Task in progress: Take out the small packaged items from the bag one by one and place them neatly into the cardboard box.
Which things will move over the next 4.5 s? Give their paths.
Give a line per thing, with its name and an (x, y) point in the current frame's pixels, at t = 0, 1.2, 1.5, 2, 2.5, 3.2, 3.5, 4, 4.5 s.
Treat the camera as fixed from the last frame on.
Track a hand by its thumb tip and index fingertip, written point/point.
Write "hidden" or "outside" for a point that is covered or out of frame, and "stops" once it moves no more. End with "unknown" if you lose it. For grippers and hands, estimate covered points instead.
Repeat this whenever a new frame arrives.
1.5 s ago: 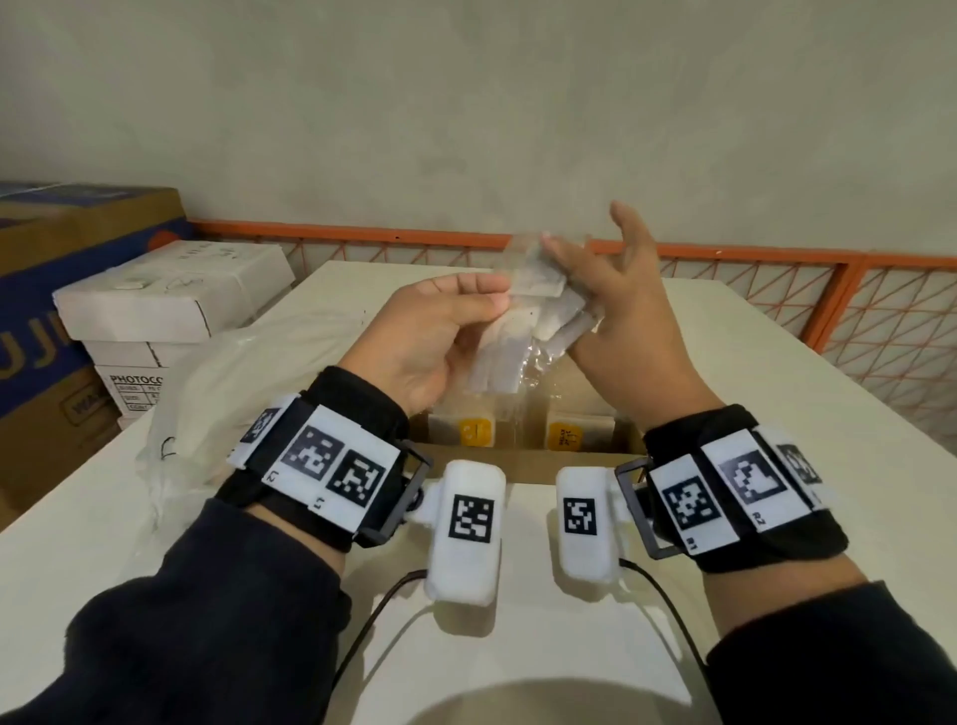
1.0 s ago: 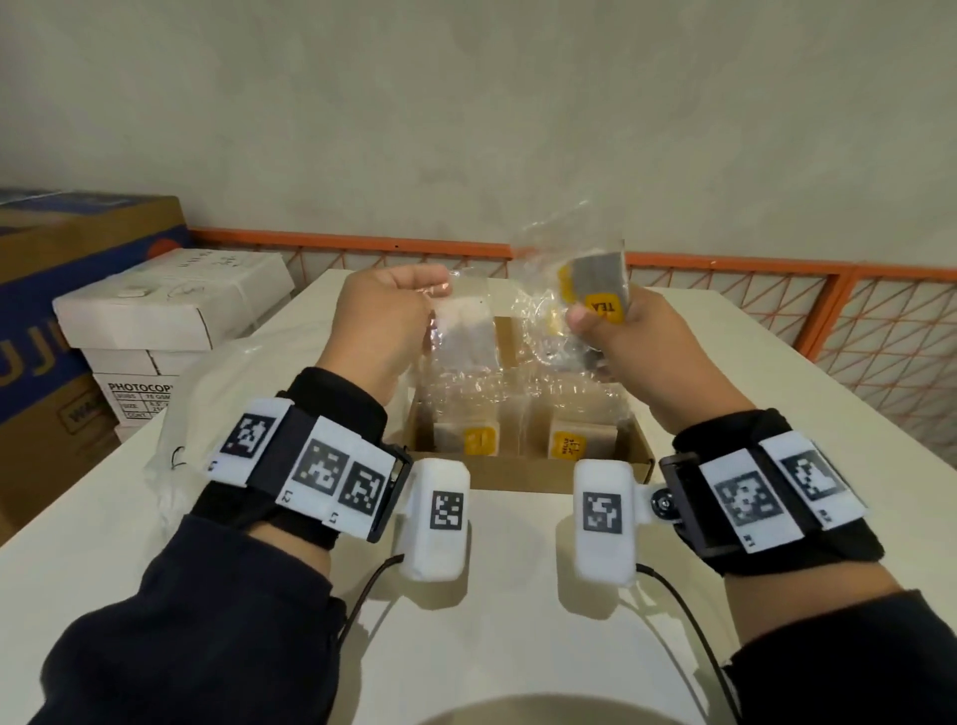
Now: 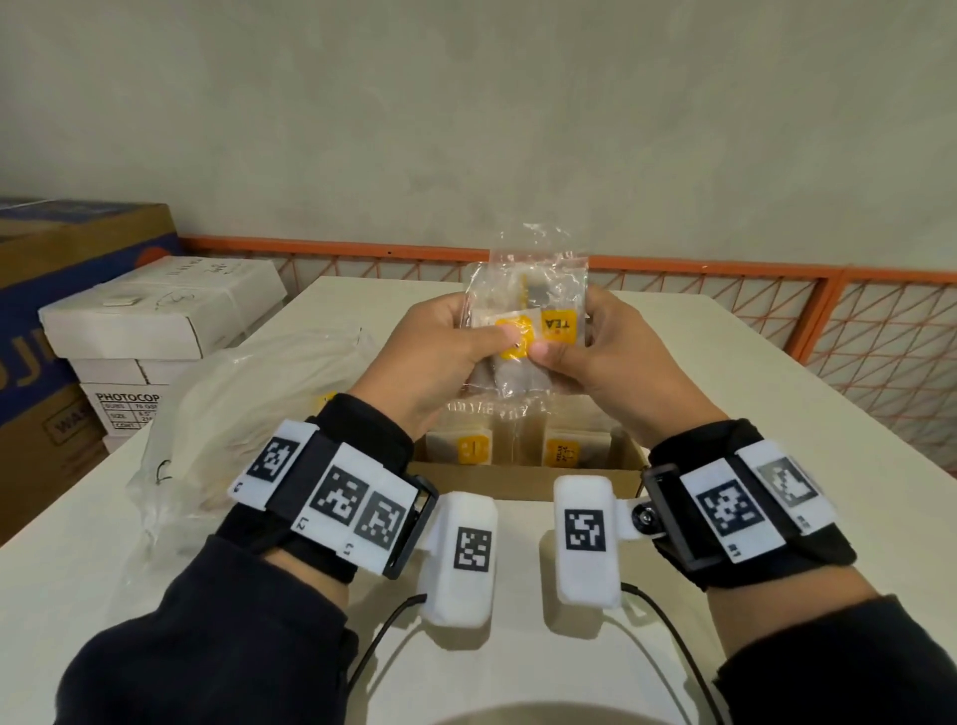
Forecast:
clear-wrapped tea bags with yellow labels: (505, 341) (499, 356) (512, 370) (543, 410) (493, 364) (487, 378) (497, 435) stops
clear-wrapped tea bags with yellow labels: (556, 306) (604, 301) (589, 299) (545, 316) (547, 346) (555, 374) (549, 431) (564, 429) (548, 434)
left hand: (518, 332)/(516, 331) (493, 343)/(438, 235) (476, 351)/(517, 327) (562, 374)/(560, 382) (501, 350)/(510, 338) (493, 361)/(485, 313) (503, 413)/(514, 359) (496, 420)/(506, 412) (486, 444)/(485, 435)
right hand: (522, 341)/(528, 306) (634, 296)/(636, 253) (613, 294)/(616, 249) (563, 305)/(552, 285) (575, 330)/(578, 339) (583, 369)/(587, 309) (572, 418)/(543, 369) (574, 420)/(572, 412) (569, 443)/(563, 439)

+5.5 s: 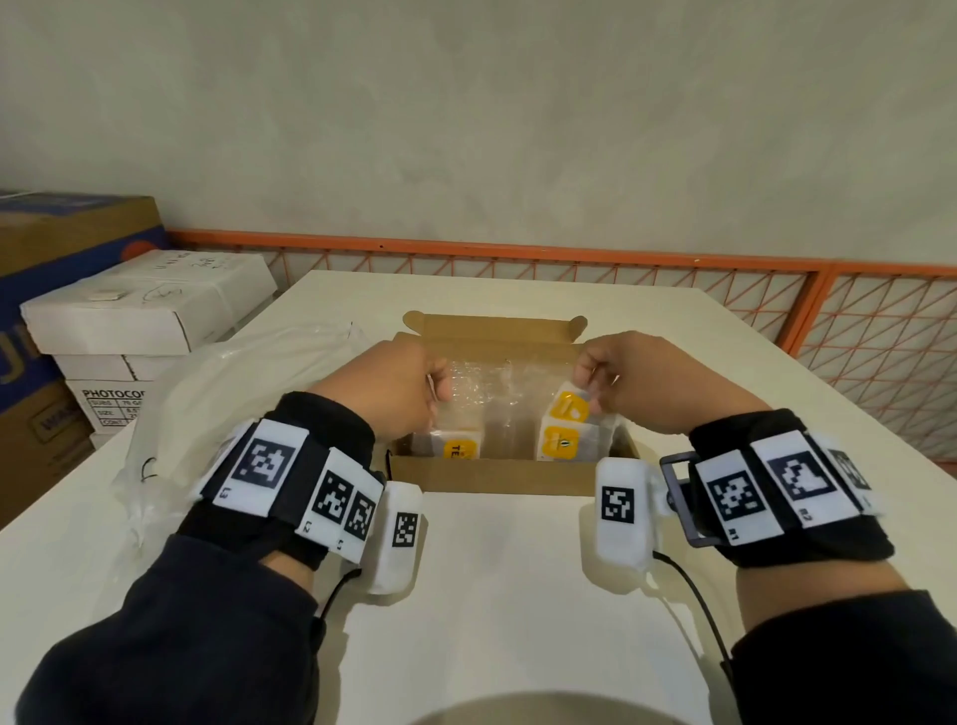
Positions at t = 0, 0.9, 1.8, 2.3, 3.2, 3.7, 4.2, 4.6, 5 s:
clear-wrapped tea bags with yellow labels: (461, 433) (452, 437) (455, 441) (483, 443) (450, 444) stops
clear-wrapped tea bags with yellow labels: (565, 423) (573, 427) (560, 443) (540, 445) (569, 446) stops
clear-wrapped tea bags with yellow labels: hidden hidden hidden hidden hidden hidden (336, 385) (386, 354) (500, 302)
left hand: (418, 414)/(448, 410) (426, 413)/(451, 427) (427, 402)/(441, 399) (487, 439)/(459, 462) (400, 367)/(406, 382) (337, 446)/(321, 435) (309, 350)/(307, 351) (360, 325)/(372, 303) (496, 275)/(517, 274)
right hand: (598, 390)/(575, 395) (609, 414)/(602, 414) (602, 424)/(582, 427) (560, 444)/(540, 468) (574, 400)/(560, 420) (554, 379)/(536, 383) (550, 379)/(527, 384) (528, 393)/(495, 339) (517, 329)/(500, 309)

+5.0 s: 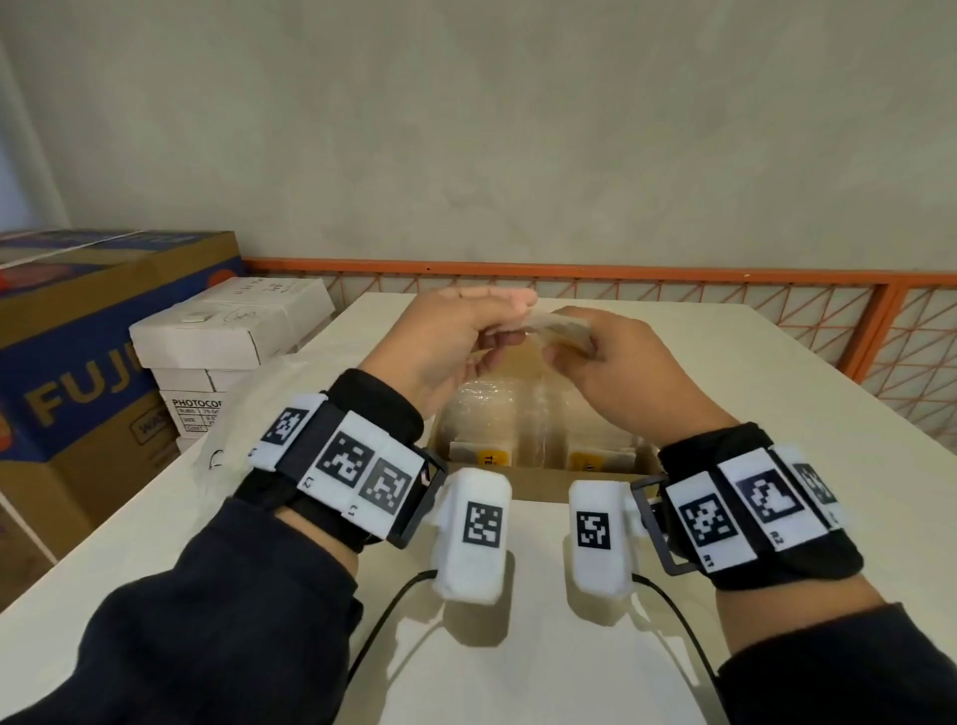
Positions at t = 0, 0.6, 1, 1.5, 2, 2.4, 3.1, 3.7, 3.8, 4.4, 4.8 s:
clear-wrapped tea bags with yellow labels: (526, 323) (531, 325) (520, 324) (501, 306) (527, 325) (516, 338) (506, 415) (501, 443) (497, 451) (487, 454) (485, 454)
clear-wrapped tea bag with yellow label: (561, 327) (550, 344) (569, 327) (622, 318) (586, 331) (584, 343) (605, 363) (593, 451) (592, 454) stops
left hand: (522, 300)/(540, 298) (530, 329)/(532, 341) (528, 338)/(536, 330) (483, 334)/(480, 318) (516, 354)/(512, 346) (513, 357)/(513, 324) (487, 414)/(504, 387) (496, 436)/(508, 431) (500, 439)/(505, 439) (469, 440)/(481, 435) (407, 372)/(430, 374)
right hand: (542, 347)/(528, 329) (518, 372)/(537, 335) (552, 351)/(557, 333) (607, 336)/(604, 311) (577, 351)/(569, 314) (572, 360)/(584, 366) (611, 357)/(601, 363) (604, 428)/(586, 428) (609, 439)/(585, 440) (626, 441)/(594, 443) (596, 398)/(592, 402)

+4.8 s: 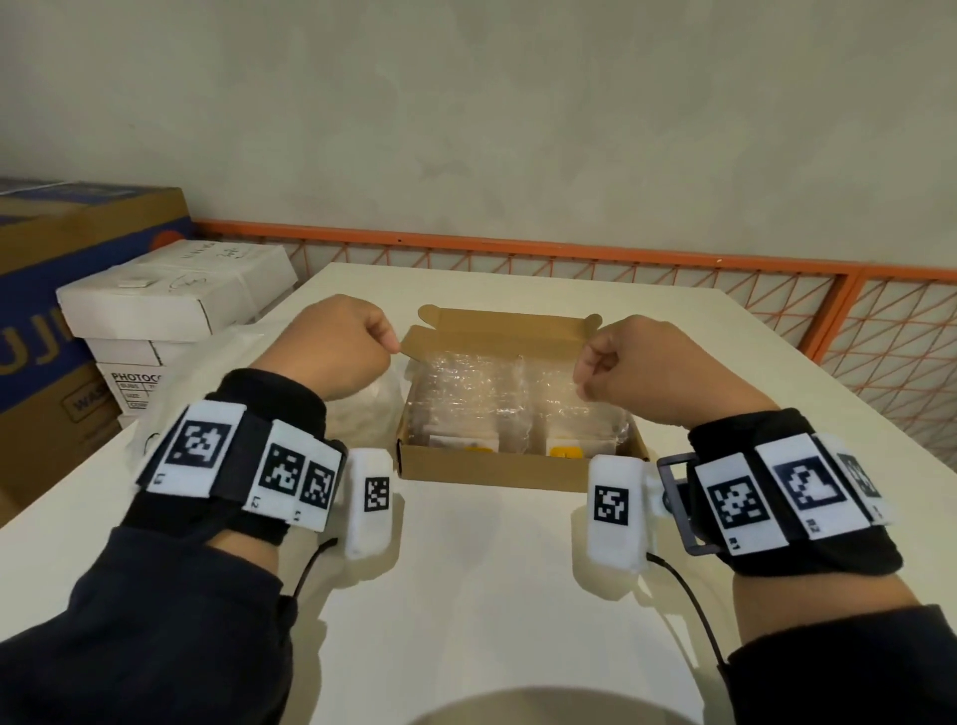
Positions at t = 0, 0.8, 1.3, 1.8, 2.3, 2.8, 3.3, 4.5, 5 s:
clear-wrapped tea bag with yellow label: hidden hidden (461, 317) (566, 292) (558, 372) (530, 437) (569, 437) (569, 446) (569, 446)
clear-wrapped tea bag with yellow label: hidden hidden (406, 322) (505, 291) (428, 270) (445, 282) (444, 283) (506, 316) (475, 276)
clear-wrapped tea bag with yellow label: hidden hidden hidden hidden (451, 261) (470, 273) (470, 278) (525, 285) (584, 274)
left hand: (378, 349)/(404, 351) (325, 372)/(318, 378) (408, 301)/(422, 267) (507, 297)/(483, 238) (422, 254)/(419, 256) (448, 262)/(452, 269) (446, 265)/(456, 265) (505, 321)/(491, 270) (460, 288)/(464, 263)
right hand: (582, 381)/(577, 385) (570, 362)/(558, 374) (520, 355)/(535, 265) (534, 336)/(550, 272) (566, 409)/(579, 394) (578, 424)/(566, 421) (606, 414)/(599, 424) (530, 298)/(506, 279) (609, 268)/(585, 263)

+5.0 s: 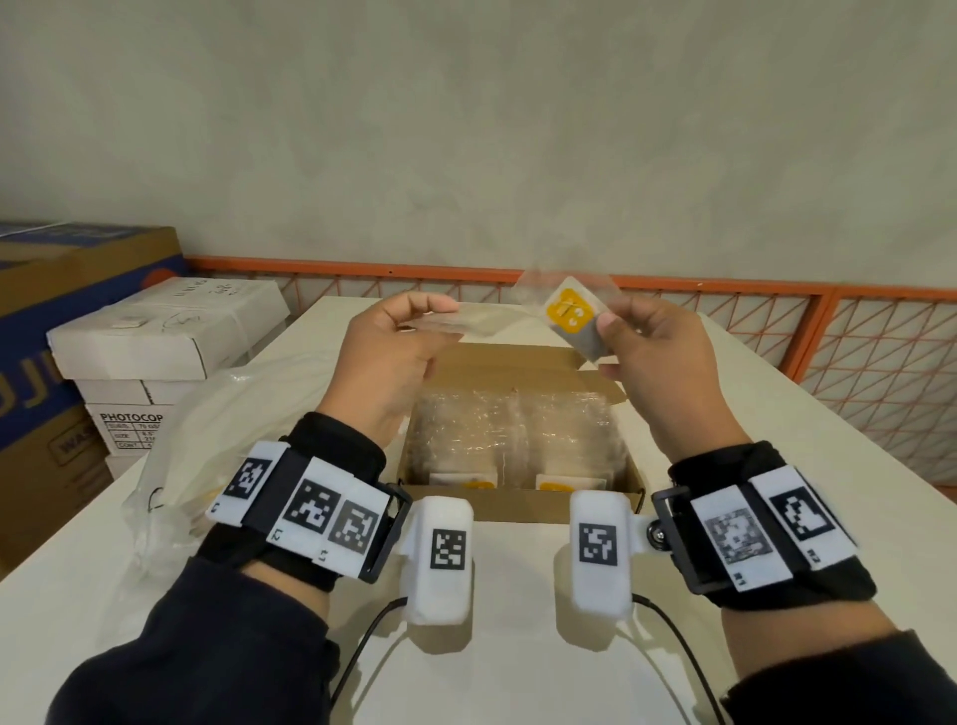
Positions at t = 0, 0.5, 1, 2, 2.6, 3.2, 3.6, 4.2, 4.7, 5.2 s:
clear-wrapped tea bag with yellow label: (471, 318) (484, 314) (489, 357) (462, 459) (475, 461) (470, 395) (471, 470) stops
clear-wrapped tea bag with yellow label: (574, 314) (575, 321) (553, 392) (550, 479) (567, 475) (590, 391) (582, 390) (570, 474) (556, 473) (566, 474)
left hand: (457, 329)/(461, 307) (467, 338)/(460, 313) (486, 344)/(482, 357) (478, 436)/(483, 430) (452, 460)/(457, 451) (467, 361)/(476, 362) (474, 462)/(484, 454) (455, 473)/(467, 465) (458, 478)/(471, 469) (459, 464)/(470, 459)
right hand: (598, 307)/(575, 304) (603, 329)/(609, 328) (587, 419)/(562, 390) (533, 471)/(515, 476) (591, 457)/(574, 466) (636, 388)/(629, 395) (626, 390)/(624, 393) (612, 472)/(600, 466) (598, 472)/(583, 475) (577, 471)/(554, 451)

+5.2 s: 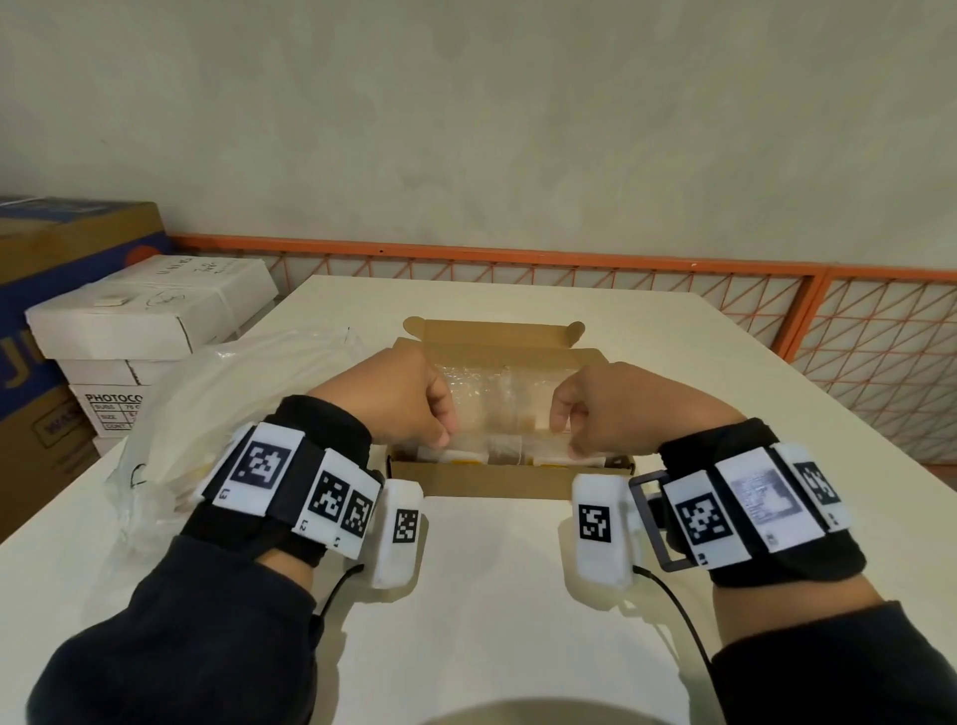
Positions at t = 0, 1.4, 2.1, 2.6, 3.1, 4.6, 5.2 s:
clear-wrapped tea bag with yellow label: (456, 448) (454, 451) (451, 452) (455, 452) (454, 452) (455, 447) (435, 438)
left hand: (449, 440)/(460, 435) (443, 438)/(458, 430) (445, 445)/(457, 436) (445, 444)/(458, 434) (444, 443)/(458, 432) (414, 443)/(441, 422) (307, 375)/(306, 365)
right hand: (567, 447)/(545, 428) (597, 425)/(573, 430) (602, 404)/(585, 423) (583, 424)/(560, 440) (586, 415)/(559, 423) (549, 430)/(528, 429) (474, 491)/(475, 405)

